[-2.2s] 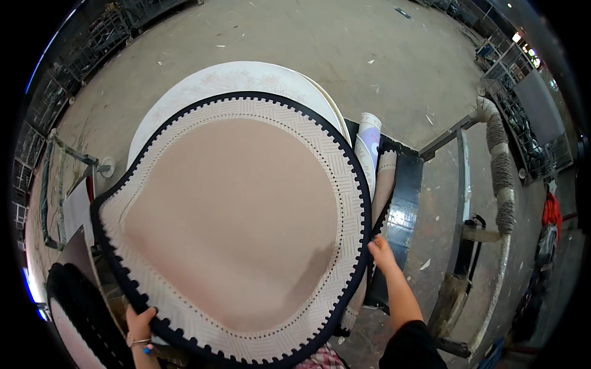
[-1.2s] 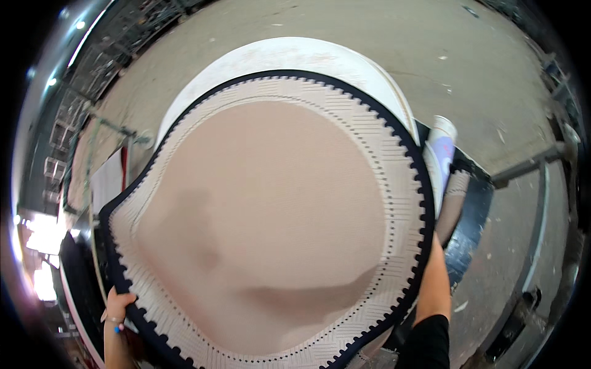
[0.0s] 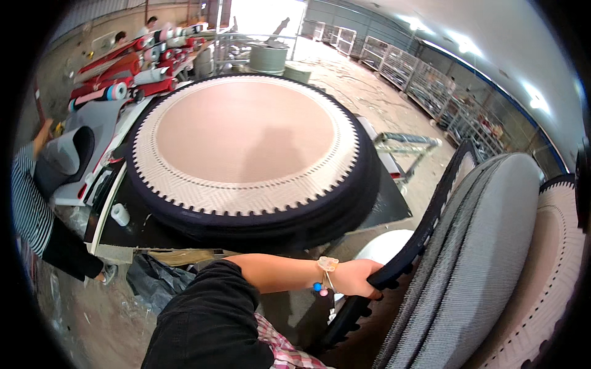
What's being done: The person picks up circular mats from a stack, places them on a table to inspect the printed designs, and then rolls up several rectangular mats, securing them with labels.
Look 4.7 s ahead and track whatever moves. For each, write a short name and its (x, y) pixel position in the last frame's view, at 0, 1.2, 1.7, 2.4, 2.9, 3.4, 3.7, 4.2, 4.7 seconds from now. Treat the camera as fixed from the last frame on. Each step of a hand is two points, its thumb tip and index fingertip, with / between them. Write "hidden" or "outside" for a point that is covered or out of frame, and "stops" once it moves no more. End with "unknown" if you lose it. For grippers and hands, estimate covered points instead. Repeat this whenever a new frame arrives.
stack of beige round mats with navy border: (480, 277) (223, 134) (258, 148) (293, 132) stops
stack of white floral round mats: (383, 249) (383, 249) (383, 249) (383, 249) (383, 249) (426, 297) (424, 296) (408, 309) (422, 313)
left hand: (380, 298)/(389, 286) (144, 189)/(148, 189) (141, 194)/(132, 190) (296, 187)/(304, 177) (322, 181)/(323, 166) (329, 206)/(330, 191) (331, 309)/(329, 305) (346, 296)/(347, 304) (392, 301)/(389, 300)
right hand: (457, 323)/(466, 320) (242, 201)/(240, 193) (311, 188)/(317, 181) (304, 364)/(302, 364) (336, 359)/(328, 356) (379, 351)/(368, 350) (381, 346)/(368, 346) (372, 352)/(358, 351) outside

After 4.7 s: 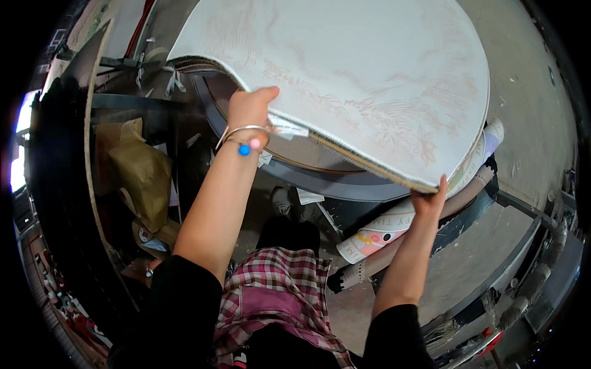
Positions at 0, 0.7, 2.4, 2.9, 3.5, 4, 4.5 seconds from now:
stack of white floral round mats: (346, 60) (304, 103) hidden (73, 304) (33, 212) stops
peach abstract-pattern round mat: (295, 152) (295, 152) (295, 152) (295, 152) (295, 152) (295, 152) (306, 51)
left hand: (276, 90)/(277, 90) (122, 234)/(118, 188) outside (137, 353)/(135, 346) (103, 337)/(91, 329) (236, 274)/(234, 260) (250, 167)/(242, 165)
right hand: (446, 175)/(430, 169) (398, 258)/(401, 254) unknown

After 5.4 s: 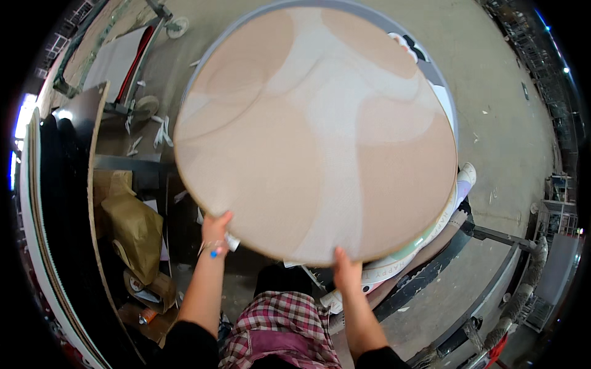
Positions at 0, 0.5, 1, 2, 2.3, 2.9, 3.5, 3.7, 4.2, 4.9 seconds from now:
peach abstract-pattern round mat: (319, 129) (305, 181) outside (59, 307) stops
stack of gray round mats with panda, cat and bear print: (406, 42) (406, 42) (406, 42) (406, 42) (406, 42) (328, 148) (315, 131) (316, 130) (317, 128) (352, 140)
left hand: (230, 215)/(224, 203) (198, 266)/(195, 244) unknown
right hand: (335, 255)/(339, 248) (381, 269)/(383, 267) unknown

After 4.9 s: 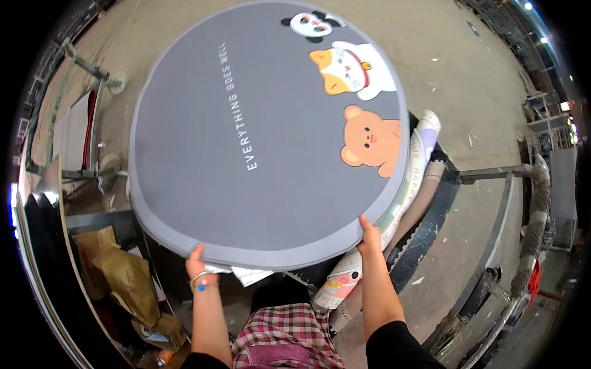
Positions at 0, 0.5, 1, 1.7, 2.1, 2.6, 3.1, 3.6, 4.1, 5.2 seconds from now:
stack of gray round mats with panda, cat and bear print: (268, 129) (242, 183) (264, 176) (224, 199) hidden hidden (82, 343) hidden hidden hidden
stack of round mats with colorful 'happy' animal print: (280, 219) (280, 219) (280, 219) (280, 219) (280, 219) (280, 219) (280, 219) (280, 219) (280, 219) (226, 123)
left hand: (199, 246)/(200, 240) (126, 325)/(109, 290) (145, 266)/(132, 243) unknown
right hand: (362, 217)/(363, 212) (321, 328)/(317, 327) (386, 173)/(390, 182) (527, 128)/(535, 139) unknown

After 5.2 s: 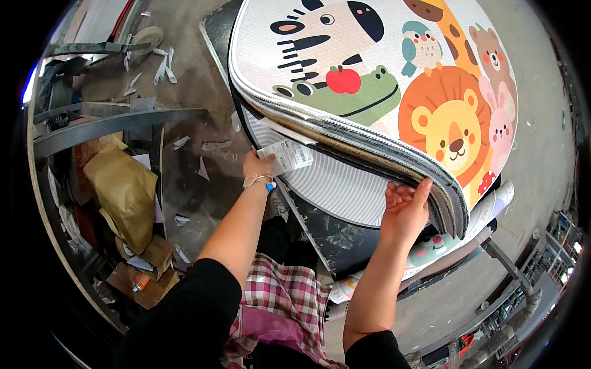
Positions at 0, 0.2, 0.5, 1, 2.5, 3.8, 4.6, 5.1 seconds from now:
stack of round mats with colorful 'happy' animal print: (388, 83) (390, 87) (400, 92) (422, 121) (370, 199) hidden hidden hidden
left hand: (272, 155)/(261, 155) (264, 149)/(268, 144) (265, 127)/(279, 126) (252, 129)/(266, 121) (163, 277)/(157, 219) unknown
right hand: (429, 181)/(409, 190) (399, 195)/(387, 193) (375, 239)/(374, 221) (431, 238)/(429, 234) (432, 237)/(434, 233) unknown

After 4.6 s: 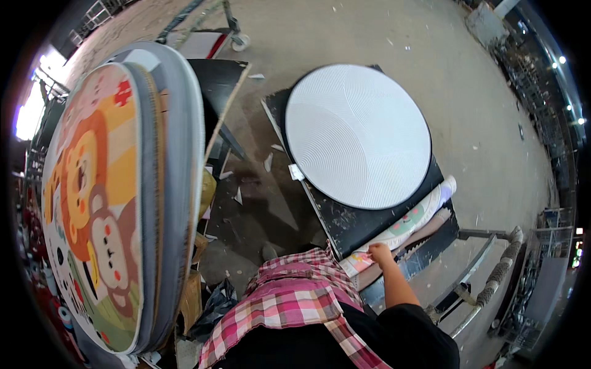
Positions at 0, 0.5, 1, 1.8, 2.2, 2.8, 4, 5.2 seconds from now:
stack of white ribbed round mats: (357, 136) (357, 136) (357, 136) (357, 136) (357, 136) (346, 129) (358, 152) (383, 137)
left hand: (128, 340)/(131, 335) (156, 328)/(161, 322) (134, 361)/(134, 359) (187, 352)/(190, 350) (262, 247)/(261, 244) (282, 205)/(278, 204) (287, 156)/(283, 154) (215, 316)/(187, 243)
right hand: (367, 248)/(366, 249) (359, 242)/(357, 241) (354, 209)/(352, 209) (354, 216)/(352, 217) (340, 211)/(332, 216) (374, 168)/(368, 170) (382, 240)/(383, 240) (481, 236)/(485, 221)

